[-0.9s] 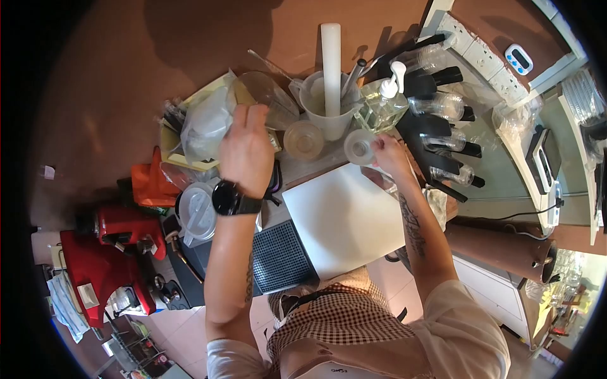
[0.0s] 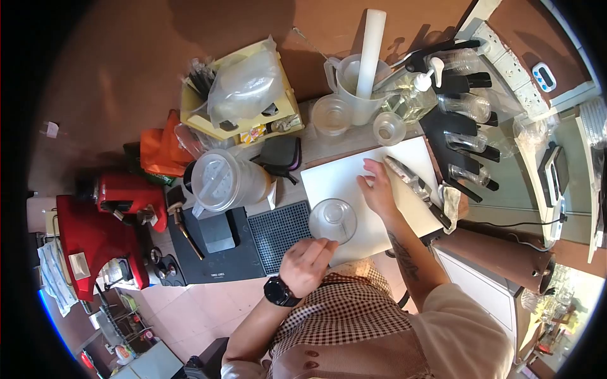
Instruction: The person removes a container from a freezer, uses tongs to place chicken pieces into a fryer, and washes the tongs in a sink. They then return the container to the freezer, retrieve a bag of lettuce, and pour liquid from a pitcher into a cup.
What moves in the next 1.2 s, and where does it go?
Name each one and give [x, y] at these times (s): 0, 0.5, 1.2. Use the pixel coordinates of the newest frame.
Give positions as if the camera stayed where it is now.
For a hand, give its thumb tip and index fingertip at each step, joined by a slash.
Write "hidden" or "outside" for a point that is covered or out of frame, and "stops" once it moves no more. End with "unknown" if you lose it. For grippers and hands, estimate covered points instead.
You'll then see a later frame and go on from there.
large clear plastic cup: [333, 221] [354, 206] [297, 229]
left hand: [323, 260]/[332, 243] [288, 284]/[284, 269] [231, 364]/[231, 360]
right hand: [359, 178]/[365, 161] [360, 244]/[364, 233] [274, 247]/[304, 229]

